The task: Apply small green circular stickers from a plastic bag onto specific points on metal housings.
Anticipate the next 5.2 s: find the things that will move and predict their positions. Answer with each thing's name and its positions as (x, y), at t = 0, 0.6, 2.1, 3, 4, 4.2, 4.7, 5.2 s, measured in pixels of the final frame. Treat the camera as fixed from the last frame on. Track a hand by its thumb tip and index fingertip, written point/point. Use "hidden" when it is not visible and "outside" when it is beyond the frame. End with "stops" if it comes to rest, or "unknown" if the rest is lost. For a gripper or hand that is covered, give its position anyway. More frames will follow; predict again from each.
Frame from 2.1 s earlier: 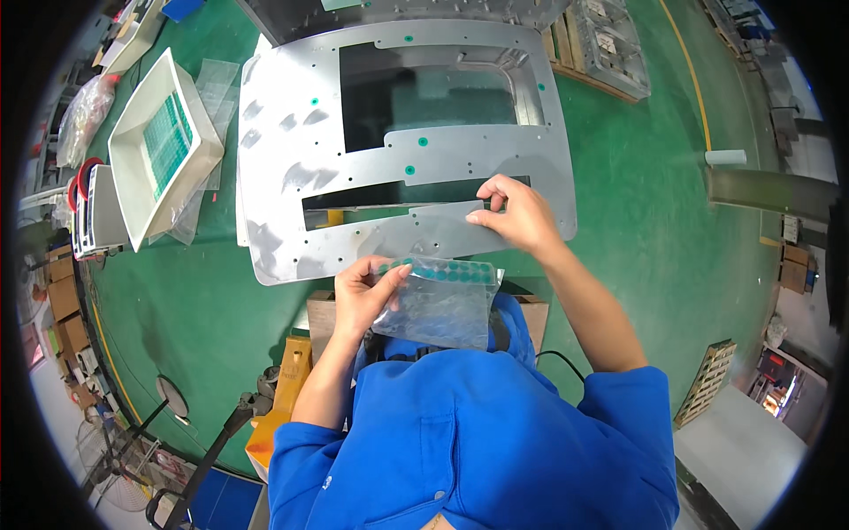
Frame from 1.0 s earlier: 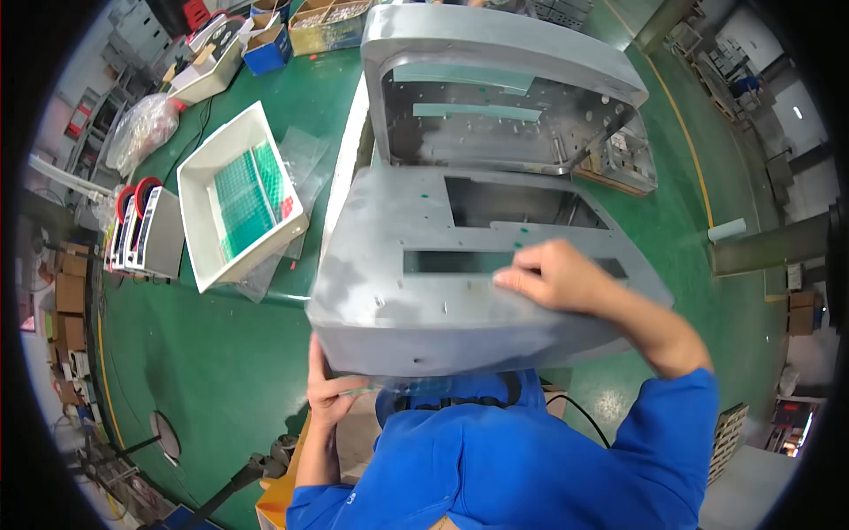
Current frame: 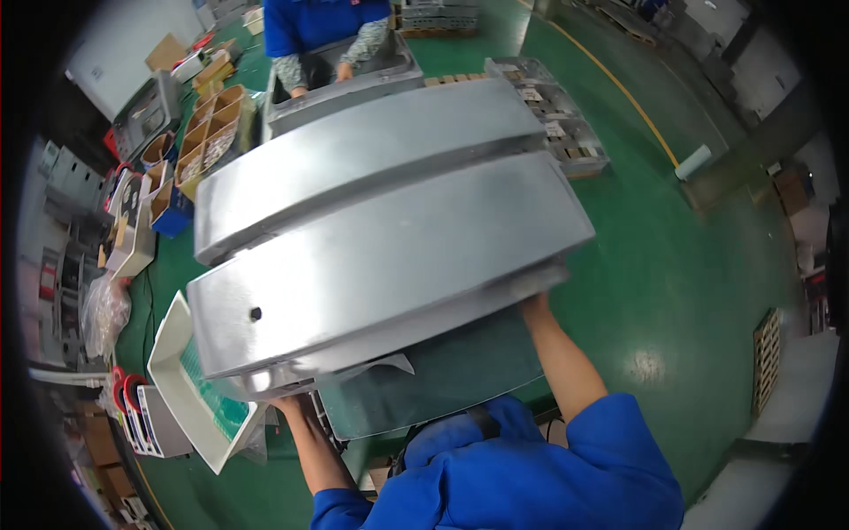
clear plastic bag of green stickers: (318, 378) hidden hidden (239, 458) (415, 450) (410, 445) (407, 427) (408, 418)
gray metal housing: (391, 285) (388, 184) (385, 245) stops
gray metal housing: hidden outside outside (415, 406) (416, 370) stops
small green round sticker: hidden hidden hidden hidden hidden hidden (380, 408) (382, 358)
left hand: (267, 363)/(260, 359) (374, 269)/(369, 259) (365, 461)/(355, 457) (215, 479)/(218, 471) (391, 432)/(391, 430) (390, 427)/(389, 430) (389, 412)/(387, 413) (383, 399)/(385, 402)
right hand: (533, 259)/(527, 248) (484, 217)/(491, 213) outside (480, 466)/(471, 448) (405, 434)/(404, 425) (402, 425)/(400, 419) (396, 403)/(394, 395) (395, 351)/(396, 349)

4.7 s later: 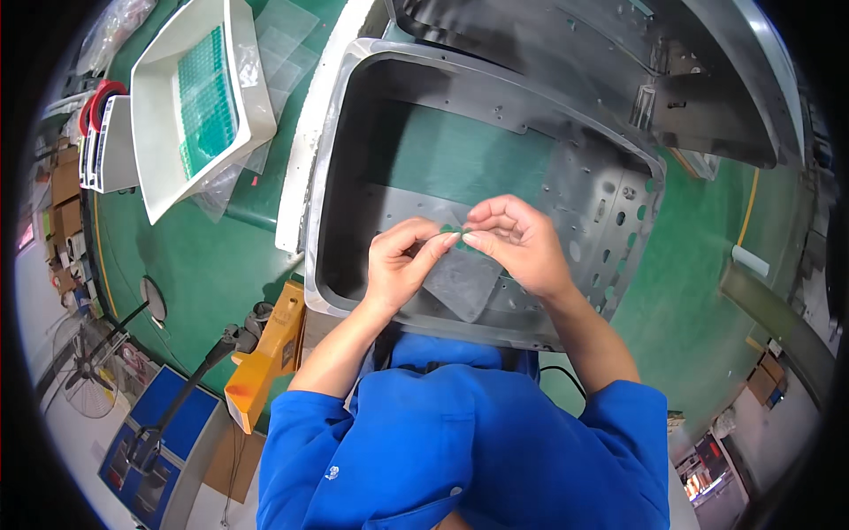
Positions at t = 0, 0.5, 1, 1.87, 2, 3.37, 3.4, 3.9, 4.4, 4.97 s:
clear plastic bag of green stickers: (463, 276) (462, 260) (474, 273) (476, 270) (476, 270) (477, 288) (477, 289) (472, 282) stops
small green round sticker: (463, 236) (489, 166) (504, 119) stops
small green round sticker: hidden hidden hidden hidden hidden (486, 265) (486, 265) (565, 195) (558, 193) (558, 192)
left hand: (451, 240)/(446, 239) (446, 215)/(443, 220) (453, 239)/(449, 244) unknown
right hand: (473, 236)/(473, 223) (496, 167)/(498, 164) (508, 122)/(510, 120) (507, 121)/(509, 120) (506, 121)/(509, 119) (490, 263)/(491, 255) (490, 263)/(491, 256) (562, 192)/(563, 192) stops

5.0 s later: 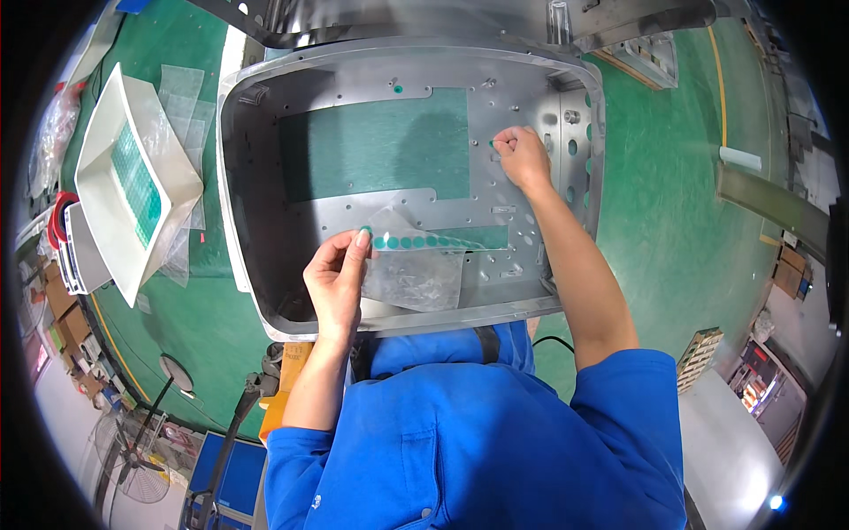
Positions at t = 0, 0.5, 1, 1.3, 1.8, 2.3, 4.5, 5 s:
clear plastic bag of green stickers: (414, 269) (411, 274) (391, 301) (385, 308) (378, 296) (355, 347) (340, 382) (381, 395)
small green round sticker: hidden hidden hidden (379, 281) (383, 255) (413, 195) (410, 194) (401, 204)
left hand: (362, 236)/(367, 234) (361, 246)/(364, 243) (368, 284)/(369, 280) (371, 294)/(372, 290) (357, 292)/(359, 290) (320, 378)/(319, 379) (291, 391)/(295, 389) (357, 390)/(359, 388)
right hand: (498, 145)/(500, 143) (496, 142)/(509, 137) (389, 292)/(384, 275) (385, 289)/(380, 280) (396, 251)/(394, 246) (420, 197)/(419, 194) (412, 195)/(417, 178) (379, 389)/(372, 372)

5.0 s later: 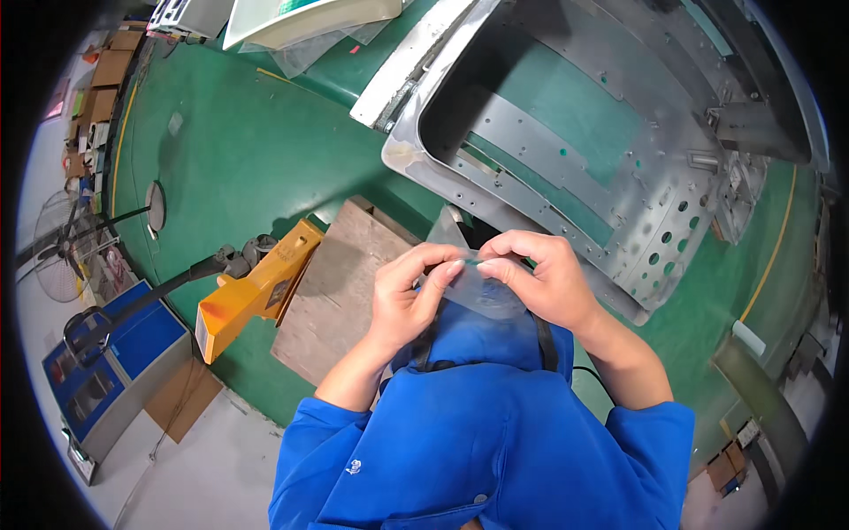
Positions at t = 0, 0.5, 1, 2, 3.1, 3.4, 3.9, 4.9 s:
clear plastic bag of green stickers: (478, 285) (470, 266) (488, 267) (504, 279) (527, 266) (528, 266) (519, 268) (494, 285)
small green round sticker: hidden hidden hidden (531, 246) (555, 182) (556, 182) (554, 181) (562, 178)
left hand: (455, 265)/(454, 265) (465, 276)/(461, 252) (473, 268)/(472, 242) (512, 250)/(509, 243) (515, 248)/(512, 240) (516, 248)/(514, 241) (501, 252)/(499, 244) (503, 248)/(501, 239)
right hand: (484, 276)/(484, 255) (494, 275)/(500, 257) (512, 272)/(512, 259) (561, 228)/(563, 225) (564, 184)/(565, 181) (565, 183)/(565, 181) (557, 181)/(571, 175) (537, 243)/(538, 237)

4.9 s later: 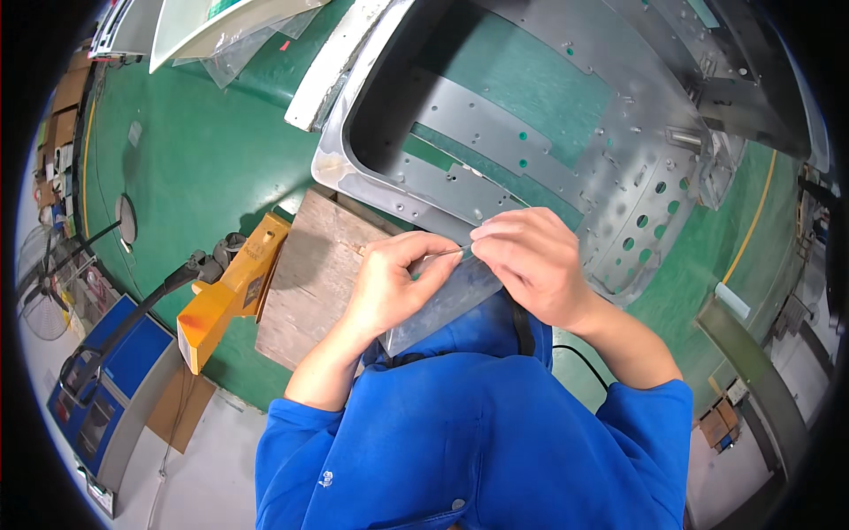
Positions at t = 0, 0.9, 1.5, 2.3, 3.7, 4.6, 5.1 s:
clear plastic bag of green stickers: (444, 302) (430, 300) (429, 300) (415, 267) (440, 219) stops
small green round sticker: (471, 248) (450, 180) (449, 179) hidden (459, 152) stops
left hand: (453, 259)/(450, 249) (418, 280)/(414, 272) (420, 278)/(416, 270) (398, 234)/(393, 223) (414, 215)/(426, 197) stops
right hand: (489, 253)/(489, 248) (465, 181)/(465, 177) (463, 181)/(464, 178) (465, 201)/(456, 172) (459, 46)/(451, 39) (449, 39)/(442, 35) (456, 37)/(453, 28)

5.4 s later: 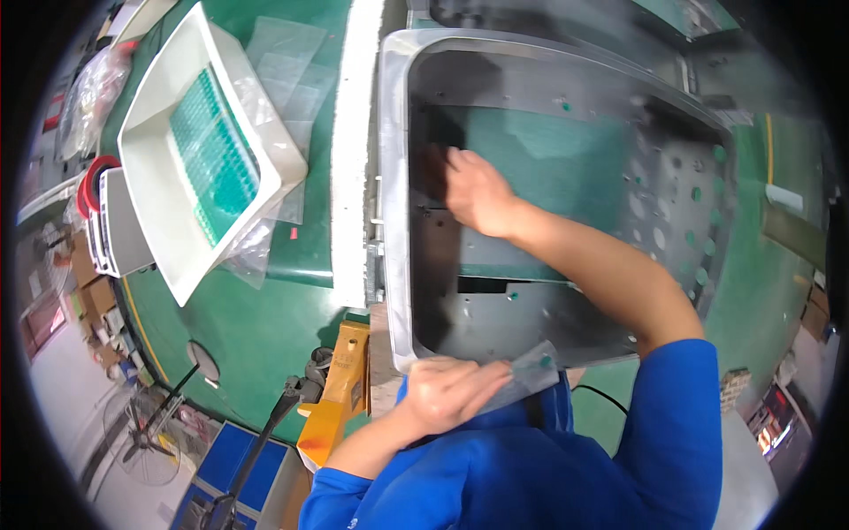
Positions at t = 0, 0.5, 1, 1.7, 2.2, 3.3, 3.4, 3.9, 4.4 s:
clear plastic bag of green stickers: (524, 376) (401, 386) (425, 312) (463, 193) (646, 304) (593, 272) (574, 255) (558, 239) (560, 239)
gray metal housing: (554, 205) (556, 200) (576, 149) (551, 189) (556, 166) stops
small green round sticker: hidden hidden hidden hidden hidden (645, 171) (622, 101) (566, 48) (565, 49)
left hand: (498, 377)/(499, 365) (317, 339)/(319, 341) (267, 226)/(251, 180) (290, 161)/(296, 159) (636, 251)/(623, 231) (602, 180)/(589, 175) (576, 159)/(566, 162) (555, 163)/(546, 164) (553, 165)/(547, 166)
right hand: (458, 200)/(454, 191) (569, 358)/(580, 335) unknown

